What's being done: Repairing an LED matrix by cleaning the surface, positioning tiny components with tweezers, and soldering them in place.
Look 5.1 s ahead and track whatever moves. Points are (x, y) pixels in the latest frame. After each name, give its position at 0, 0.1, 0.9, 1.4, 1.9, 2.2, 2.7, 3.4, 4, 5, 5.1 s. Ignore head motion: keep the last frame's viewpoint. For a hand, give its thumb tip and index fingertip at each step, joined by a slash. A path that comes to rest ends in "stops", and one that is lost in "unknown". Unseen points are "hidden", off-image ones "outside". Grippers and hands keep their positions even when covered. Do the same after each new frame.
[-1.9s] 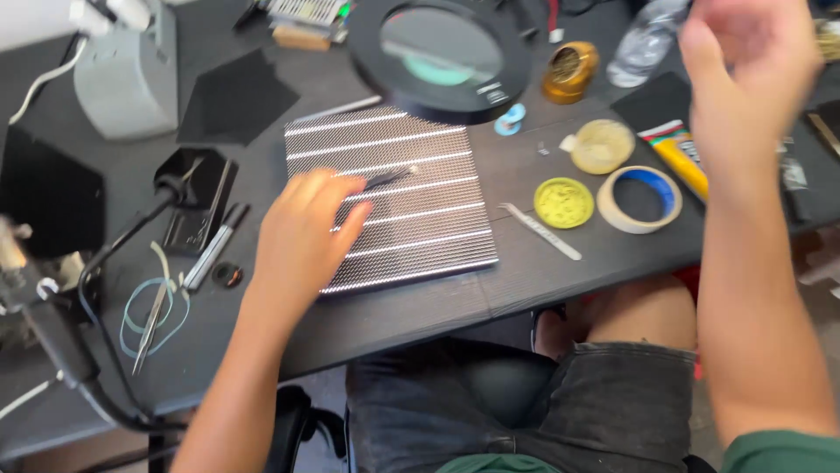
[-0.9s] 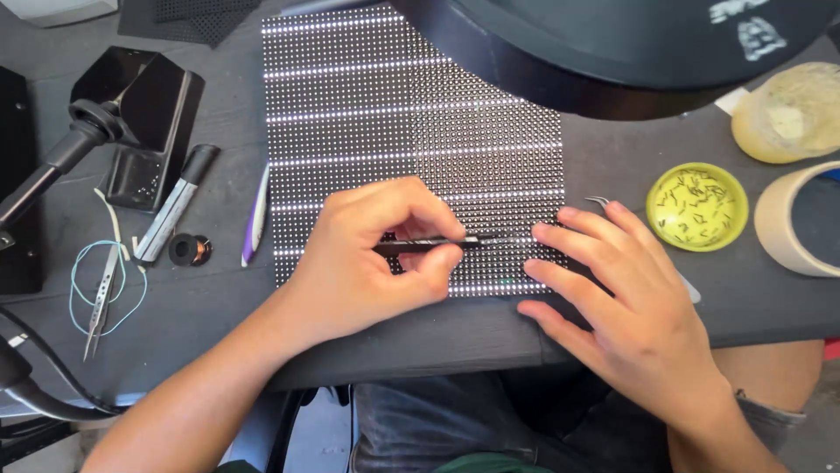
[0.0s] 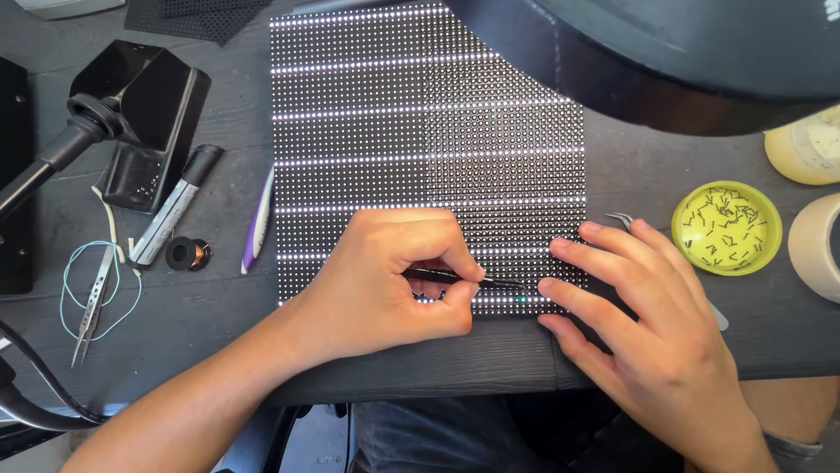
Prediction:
black tweezers: (455, 277) (455, 279) (452, 289) (451, 289) (451, 289) (452, 287) (534, 326) (486, 288) (491, 290) (500, 296) (504, 296)
left hand: (467, 283)/(470, 287) (467, 283)/(467, 291) (466, 293)/(466, 302) (461, 292)/(461, 300) (460, 293)/(460, 302) (466, 294)/(469, 299) (538, 355)/(550, 332) (529, 291)/(545, 294) (526, 289)/(543, 302) (529, 290)/(556, 298) (533, 290)/(556, 302)
right hand: (546, 315)/(545, 286) (544, 315)/(548, 286) (544, 316)/(542, 286) (546, 317)/(544, 288) (546, 317)/(544, 288) (546, 317)/(544, 288) (579, 323)/(570, 306) (585, 333)/(611, 311) (622, 303)/(619, 308) (630, 306)/(629, 308) (630, 306)/(629, 308)

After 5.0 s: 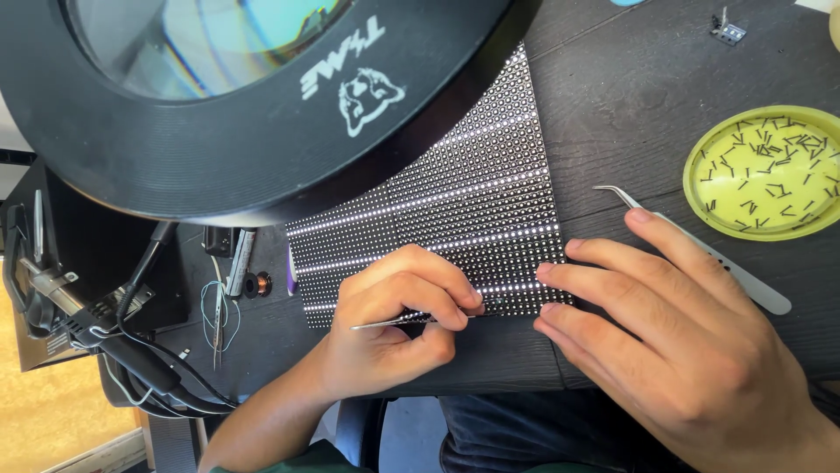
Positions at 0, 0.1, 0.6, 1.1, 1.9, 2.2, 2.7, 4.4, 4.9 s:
black tweezers: (413, 321) (415, 321) (418, 324) (401, 311) (411, 320) (389, 308) (345, 308) (560, 410) (560, 419)
left hand: (453, 308)/(457, 321) (453, 309)/(457, 325) (456, 312)/(461, 328) (436, 307)/(437, 316) (449, 311)/(454, 325) (431, 304)/(431, 315) (372, 316)/(360, 302) (339, 343)/(337, 338) unknown
right hand: (547, 321)/(553, 321) (547, 321)/(553, 321) (546, 323)/(554, 320) (542, 324)/(549, 322) (544, 324)/(551, 322) (538, 324)/(545, 323) (501, 350)/(508, 348) (553, 418)/(544, 393) (553, 424)/(543, 402)

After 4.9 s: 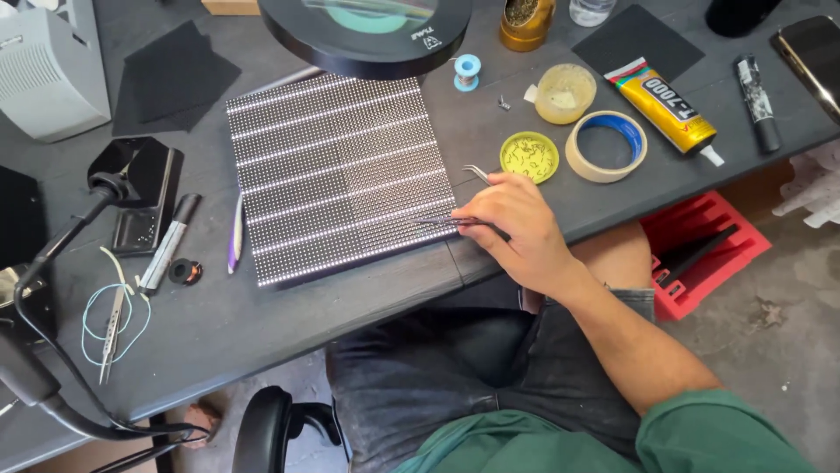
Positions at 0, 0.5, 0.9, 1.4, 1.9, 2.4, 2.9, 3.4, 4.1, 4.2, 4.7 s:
black tweezers: (466, 222) (448, 234) (450, 236) (439, 237) (428, 246) (432, 262) (429, 273) (423, 280) (425, 288) stops
right hand: (463, 223)/(457, 218) (471, 239)/(463, 233) (456, 237)/(449, 233) (447, 238)/(443, 232) (435, 239)/(433, 232) (440, 247)/(438, 234) (438, 255)/(436, 238) (435, 259)/(434, 245) (444, 270)/(439, 253) stops

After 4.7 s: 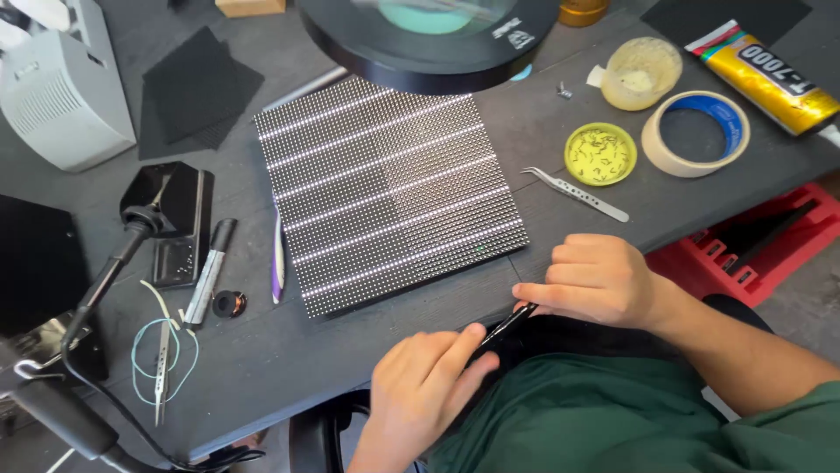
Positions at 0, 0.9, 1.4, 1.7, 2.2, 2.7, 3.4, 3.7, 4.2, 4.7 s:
black tweezers: (504, 328) (500, 302) (497, 299) (498, 293) (497, 290) (496, 286) (479, 281) (481, 281) (509, 284) (515, 296)
left hand: (493, 360)/(476, 331) (502, 321)/(493, 324) (498, 322)/(492, 321) (501, 314)/(494, 314) (501, 312)/(493, 315) (499, 303)/(491, 315) (485, 299)/(483, 312) (489, 300)/(483, 314) (517, 316)/(492, 316) (499, 317)/(492, 313)
right hand: (526, 306)/(517, 286) (551, 259)/(553, 236) (537, 247)/(533, 225) (535, 243)/(532, 223) (536, 243)/(529, 225) (534, 242)/(529, 226) (534, 246)/(532, 230) (549, 234)/(542, 230) (556, 250)/(570, 237) (627, 112)/(707, 23)

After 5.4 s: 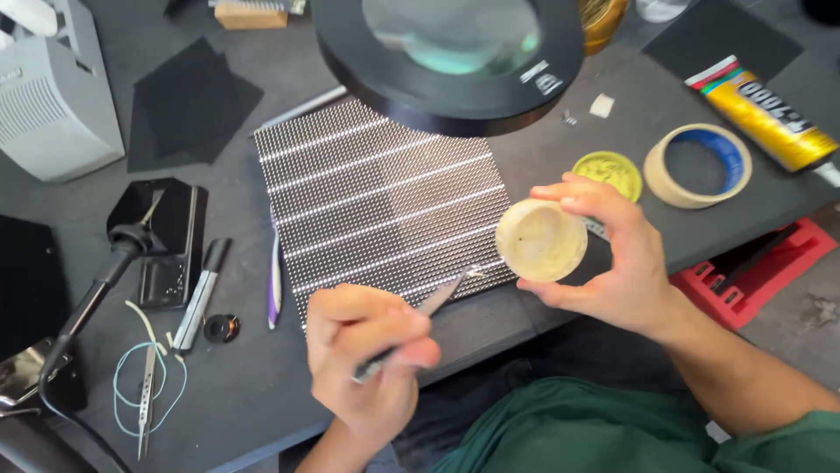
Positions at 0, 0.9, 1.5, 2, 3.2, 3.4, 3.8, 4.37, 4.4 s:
black tweezers: (423, 315) (506, 272) (504, 268) (505, 271) (496, 290) (448, 295) (424, 252) (445, 227) (445, 225)
round jar of yellowish flux paste: (541, 240) (523, 280) (522, 286) (522, 288) (527, 280) (557, 248) (629, 105) (621, 113) (621, 113)
left hand: (425, 346)/(415, 323) (498, 317)/(500, 310) (499, 311)/(502, 305) (498, 314)/(502, 307) (481, 345)/(475, 331) (430, 332)/(407, 321) (416, 249)/(394, 195) (446, 244)/(441, 152) (447, 245)/(444, 152)
right hand: (520, 283)/(569, 204) (514, 317)/(533, 235) (513, 329)/(529, 239) (514, 331)/(527, 240) (520, 334)/(539, 238) (548, 301)/(578, 201) (626, 129)/(662, 62) (623, 150)/(664, 113) (615, 173)/(641, 132)

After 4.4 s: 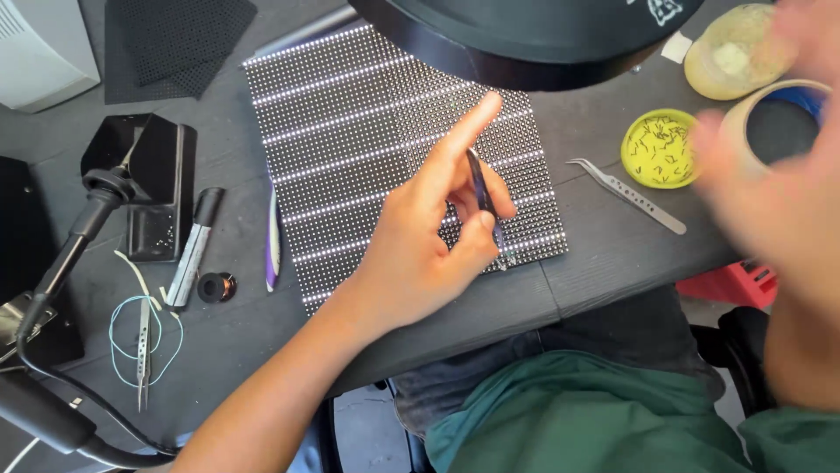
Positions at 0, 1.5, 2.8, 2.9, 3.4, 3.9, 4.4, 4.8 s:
black tweezers: (483, 197) (491, 185) (477, 218) (479, 222) (481, 223) (483, 224) (483, 225) (479, 213)
left hand: (483, 221)/(490, 101) (490, 210)/(510, 108) (491, 230)/(498, 220) (493, 232)/(500, 225) (490, 232)/(498, 227) (491, 231)/(500, 228) (491, 233)/(501, 229) (489, 227)/(497, 215)
right hand: (700, 136)/(750, 83) (529, 259)/(502, 250) (525, 265)/(544, 231) (525, 265)/(544, 231) (525, 264)/(544, 225) (524, 266)/(540, 225) stops

